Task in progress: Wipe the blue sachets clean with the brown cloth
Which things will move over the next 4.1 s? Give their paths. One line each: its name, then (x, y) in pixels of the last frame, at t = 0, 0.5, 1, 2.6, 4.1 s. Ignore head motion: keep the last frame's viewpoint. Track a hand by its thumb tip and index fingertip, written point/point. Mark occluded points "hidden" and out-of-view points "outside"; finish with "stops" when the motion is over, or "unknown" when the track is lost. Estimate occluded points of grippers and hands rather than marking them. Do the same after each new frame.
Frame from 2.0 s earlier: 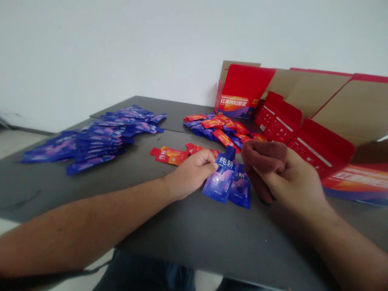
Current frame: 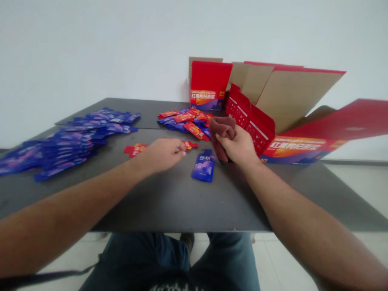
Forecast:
blue sachet: (204, 166) (208, 166) (199, 165) (190, 163) (187, 162)
brown cloth: (221, 134) (226, 130) (224, 132) hidden (201, 154)
left hand: (183, 152)/(182, 152) (214, 171)/(204, 152) (200, 162)/(196, 163) (189, 156)/(187, 154) (191, 155)/(186, 153)

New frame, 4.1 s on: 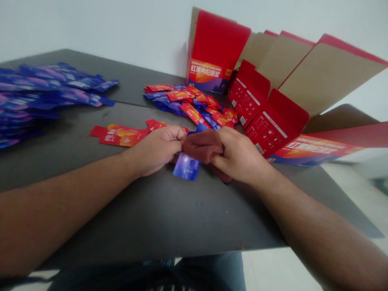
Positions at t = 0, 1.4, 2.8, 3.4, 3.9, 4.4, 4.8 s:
blue sachet: (188, 161) (187, 152) (185, 147) stops
brown cloth: (204, 148) (202, 151) (202, 155) (198, 161) (203, 147) (199, 153) (201, 151)
left hand: (191, 148)/(185, 145) (187, 142)/(182, 138) (184, 138)/(178, 136) (183, 138)/(180, 136) (185, 139)/(181, 136) (186, 139)/(181, 138) (188, 140)/(181, 139)
right hand: (211, 155)/(209, 150) (209, 158)/(208, 153) (211, 162)/(207, 157) (208, 165)/(206, 161) (210, 155)/(208, 147) (208, 159)/(205, 153) (209, 158)/(206, 151)

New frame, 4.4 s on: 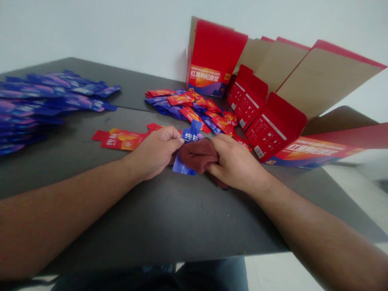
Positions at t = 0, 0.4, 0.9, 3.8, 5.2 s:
blue sachet: (187, 150) (188, 150) (188, 155) (189, 163) (190, 147)
brown cloth: (199, 156) (201, 154) (200, 158) (209, 147) (198, 164)
left hand: (186, 142)/(181, 141) (188, 144)/(181, 142) (188, 149)/(182, 145) (190, 150)/(184, 148) (187, 144)/(180, 140)
right hand: (208, 162)/(205, 156) (209, 161)/(206, 154) (210, 160)/(208, 155) (213, 153)/(208, 144) (209, 168)/(204, 163)

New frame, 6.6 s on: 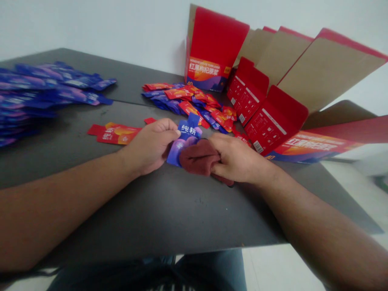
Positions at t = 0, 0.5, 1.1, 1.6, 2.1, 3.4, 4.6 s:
brown cloth: (200, 158) (196, 154) (188, 167) (192, 158) (189, 167) (194, 161) (192, 170)
right hand: (209, 161)/(203, 155) (205, 160)/(203, 154) (200, 165)/(198, 161) (200, 163)/(198, 158) (203, 164)/(198, 159) (207, 162)/(203, 156) (205, 166)/(202, 163)

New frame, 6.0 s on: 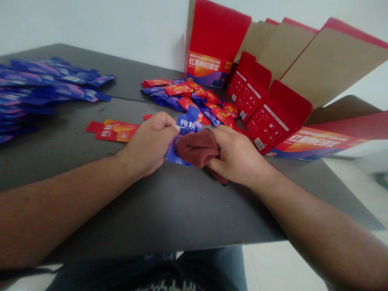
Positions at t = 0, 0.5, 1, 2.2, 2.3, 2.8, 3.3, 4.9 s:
blue sachet: (182, 139) (184, 145) (186, 150) (186, 152) (190, 139) (186, 143) (186, 146) (190, 142)
brown cloth: (198, 149) (194, 154) (207, 136) (201, 146) (190, 169) (207, 138) (207, 137) (191, 174)
right hand: (206, 155)/(204, 148) (202, 157)/(201, 150) (214, 145)/(212, 136) (207, 153)/(203, 145) (201, 170)/(196, 164) (214, 146)/(208, 138) (212, 146)/(207, 135) (204, 172)/(200, 168)

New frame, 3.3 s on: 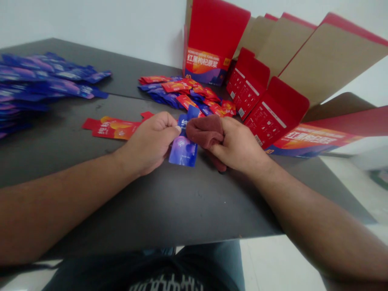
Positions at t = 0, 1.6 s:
brown cloth: (205, 134) (189, 171)
right hand: (210, 143)/(205, 132) (202, 169)/(198, 165)

